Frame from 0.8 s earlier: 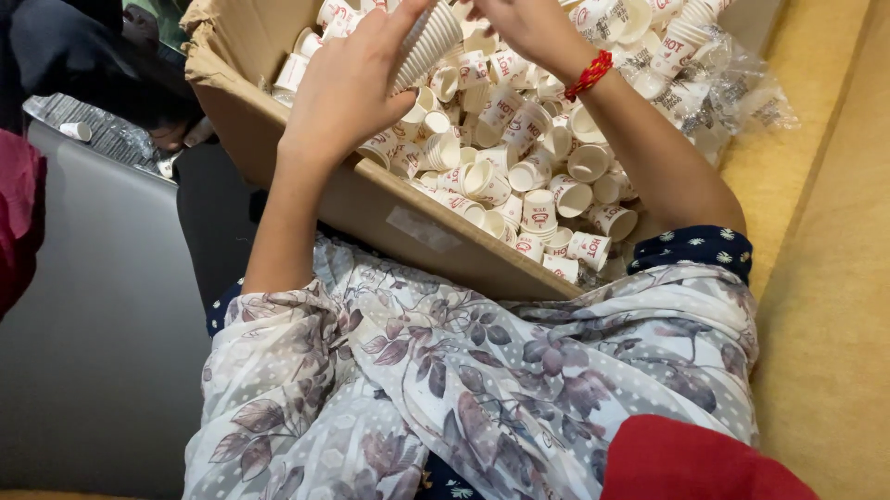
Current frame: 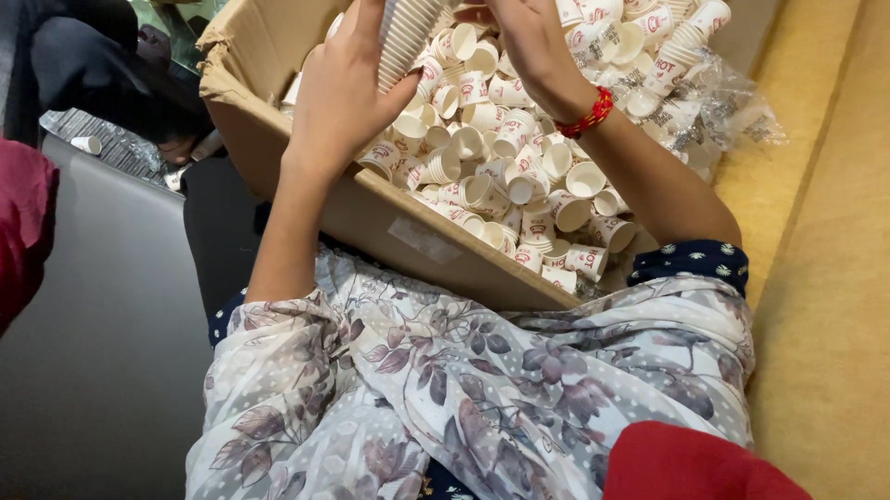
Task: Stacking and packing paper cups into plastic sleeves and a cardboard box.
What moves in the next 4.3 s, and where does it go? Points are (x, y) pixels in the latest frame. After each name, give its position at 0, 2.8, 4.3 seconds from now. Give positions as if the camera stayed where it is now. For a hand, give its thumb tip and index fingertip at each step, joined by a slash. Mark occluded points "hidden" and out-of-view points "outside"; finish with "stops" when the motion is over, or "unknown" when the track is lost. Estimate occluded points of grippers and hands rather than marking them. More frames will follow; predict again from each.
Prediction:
tall stack of white paper cups: (403, 39) (352, 50) (112, 62)
left hand: (409, 76)/outside (383, 10)/(350, 15) (239, 33)/outside
right hand: outside (440, 103)/(435, 104) (296, 94)/(259, 47)

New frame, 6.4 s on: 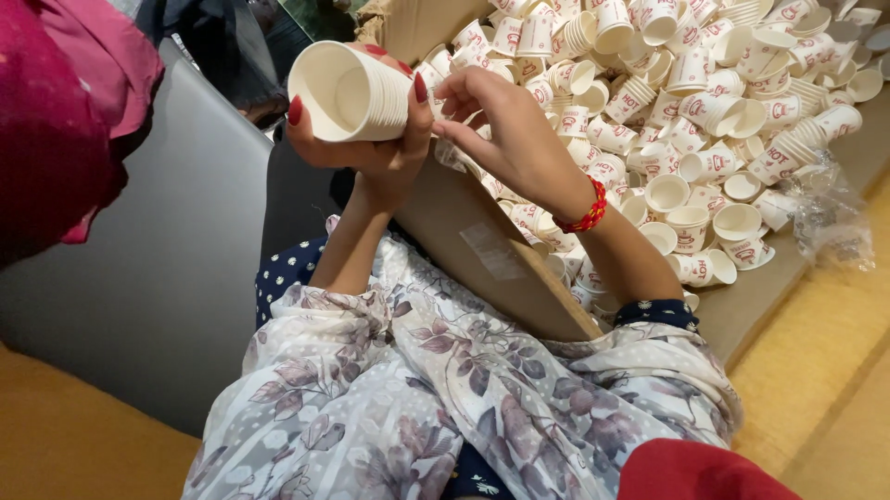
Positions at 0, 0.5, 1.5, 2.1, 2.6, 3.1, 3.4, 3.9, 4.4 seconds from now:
tall stack of white paper cups: (373, 97) (365, 99) (327, 58) (401, 154) (400, 127) (401, 127) (430, 132) (468, 112) (496, 78)
clear printed plastic sleeve: (445, 146) (442, 123) (442, 108) (448, 98) (453, 90) (456, 95) (444, 68) (462, 38) outside
left hand: (418, 87)/(295, 101) (408, 88)/(283, 106) (407, 68)/(196, 103) (484, 160)/(399, 108) (461, 140)/(395, 81) (465, 150)/(393, 82) (462, 171)/(417, 107) (460, 179)/(456, 168) (437, 132)/(467, 59)
right hand: (440, 126)/(442, 93) (445, 113)/(452, 109) (450, 99)/(442, 84) (453, 113)/(448, 87) (441, 117)/(457, 77) (455, 89)/(458, 53) (465, 69)/(458, 45) (481, 52)/(466, 38) (571, 43)/(574, 7)

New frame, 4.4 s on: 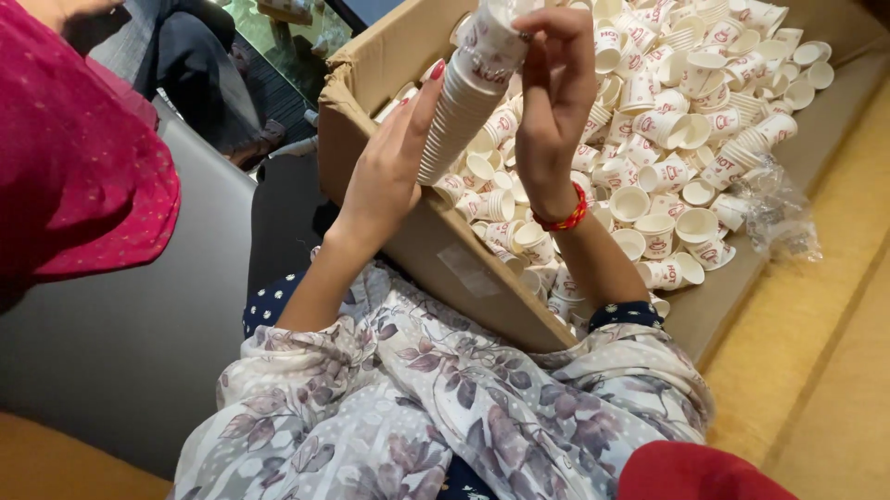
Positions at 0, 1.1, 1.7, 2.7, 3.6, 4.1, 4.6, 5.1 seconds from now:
tall stack of white paper cups: (462, 100) (447, 113) (454, 108) (432, 123) (439, 137) (433, 139) (439, 134) (392, 250)
clear printed plastic sleeve: (498, 25) (467, 32) (461, 34) (434, 36) (455, 52) (465, 61) (451, 109) (392, 250)
left hand: (412, 153)/(433, 84) (431, 88)/(437, 91) (432, 90)/(430, 100) (393, 116)/(393, 92) (389, 142)/(402, 133) (380, 161)/(383, 157) (385, 193)/(380, 185) (391, 176)/(368, 161)
right hand: (527, 66)/(525, 34) (499, 87)/(490, 61) (494, 103)/(480, 62) (502, 71)/(480, 69) (474, 141)/(453, 120) (453, 169)/(435, 155) (439, 183)/(428, 176) (441, 116)/(422, 82)

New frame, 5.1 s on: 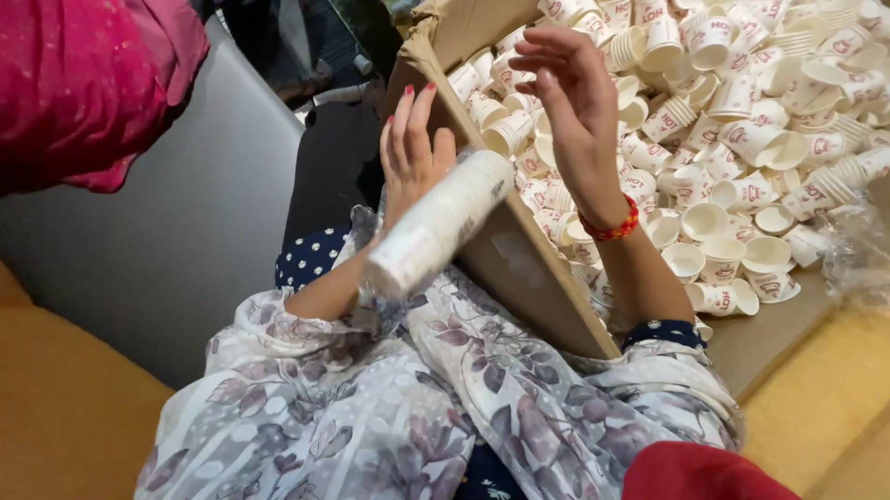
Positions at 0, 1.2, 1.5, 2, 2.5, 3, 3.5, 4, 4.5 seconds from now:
tall stack of white paper cups: (442, 222) (457, 186) (447, 183) (427, 211) (498, 258) (484, 205) (425, 154) outside outside
clear printed plastic sleeve: (442, 222) (463, 175) (453, 173) (427, 211) (498, 257) (488, 214) (425, 154) outside outside
left hand: (456, 147)/(436, 127) (488, 220)/(455, 114) (477, 202)/(449, 148) (459, 224)/(447, 125) (441, 186)/(447, 189) (420, 150)/(423, 142) (443, 200)/(423, 131) outside outside
right hand: (524, 93)/(513, 54) (522, 162)/(531, 135) (524, 138)/(541, 130) (466, 209)/(451, 191) (497, 160)/(475, 128) (442, 202)/(448, 130) (439, 213)/(444, 146) (435, 255)/(436, 182) (452, 243)/(448, 184)

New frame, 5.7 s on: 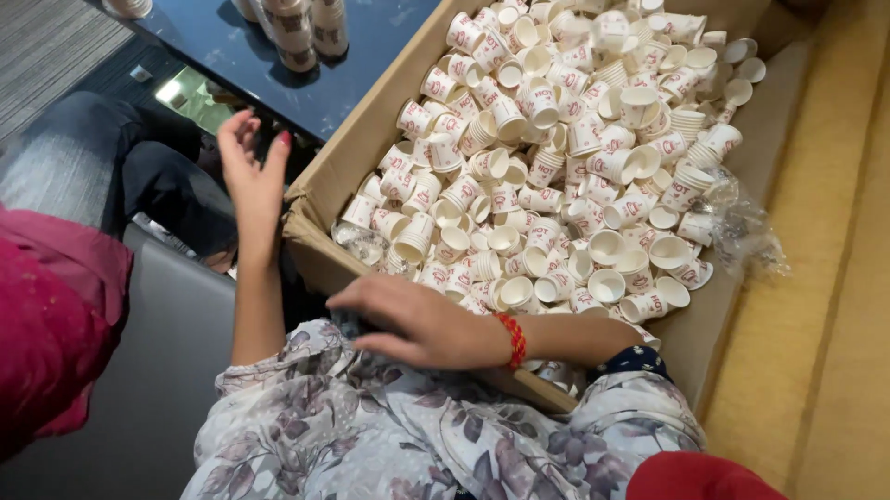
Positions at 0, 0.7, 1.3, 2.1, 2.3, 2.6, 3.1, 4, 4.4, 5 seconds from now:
short stack of white paper cups: hidden hidden hidden (412, 220) (403, 194) (388, 199) (385, 186) (372, 194) (366, 198) (390, 207)
white paper cup with red print: hidden hidden hidden (447, 177) (422, 183) (413, 184) hidden hidden hidden hidden
left hand: (296, 141)/(250, 109) (405, 230)/(412, 216) (415, 238)/(421, 181) (440, 246)/(421, 192) (415, 212)/(407, 183) (366, 177)/(378, 163) (342, 177)/(358, 164) (367, 204)/(369, 157) (390, 240)/(351, 148) (394, 231)/(386, 173)
right hand: (360, 339)/(341, 294) (401, 269)/(395, 256) (417, 246)/(430, 205) (438, 146)/(455, 178) (421, 165)/(407, 170) (399, 198)/(385, 161) (380, 207)/(383, 181) (367, 244)/(355, 223) (367, 218)/(362, 173) (419, 237)/(424, 222)

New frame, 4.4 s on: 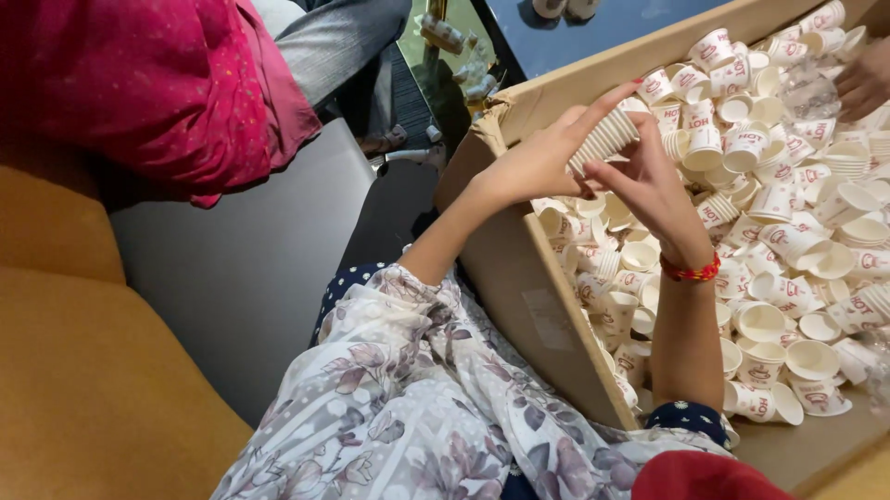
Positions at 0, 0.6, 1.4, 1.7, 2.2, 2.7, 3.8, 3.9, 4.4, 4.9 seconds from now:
short stack of white paper cups: (601, 143) (594, 169) (615, 167) (617, 182) (623, 159) (615, 180) (618, 174) (618, 171) (623, 186) (648, 187)
few nested paper cups with red print: hidden hidden (698, 136) (671, 150) (659, 133) hidden hidden hidden hidden hidden
white paper cup with red print: hidden hidden hidden hidden hidden hidden hidden (673, 150) (697, 151) hidden
left hand: (585, 193)/(625, 91) (580, 192)/(614, 136) (611, 209)/(644, 131) (614, 215)/(650, 129) (628, 202)/(662, 109) (614, 208)/(654, 132) (628, 206)/(666, 130) (630, 208)/(665, 119) (633, 223)/(666, 111) (644, 233)/(694, 137)
right hand: (596, 158)/(613, 120) (583, 213)/(594, 204) (734, 129)/(711, 106) (698, 147)/(678, 120) (669, 147)/(655, 117) (612, 196)/(628, 141) (635, 187)/(636, 155) (660, 174)/(659, 131) (705, 176)/(683, 127) (724, 191)/(745, 109)

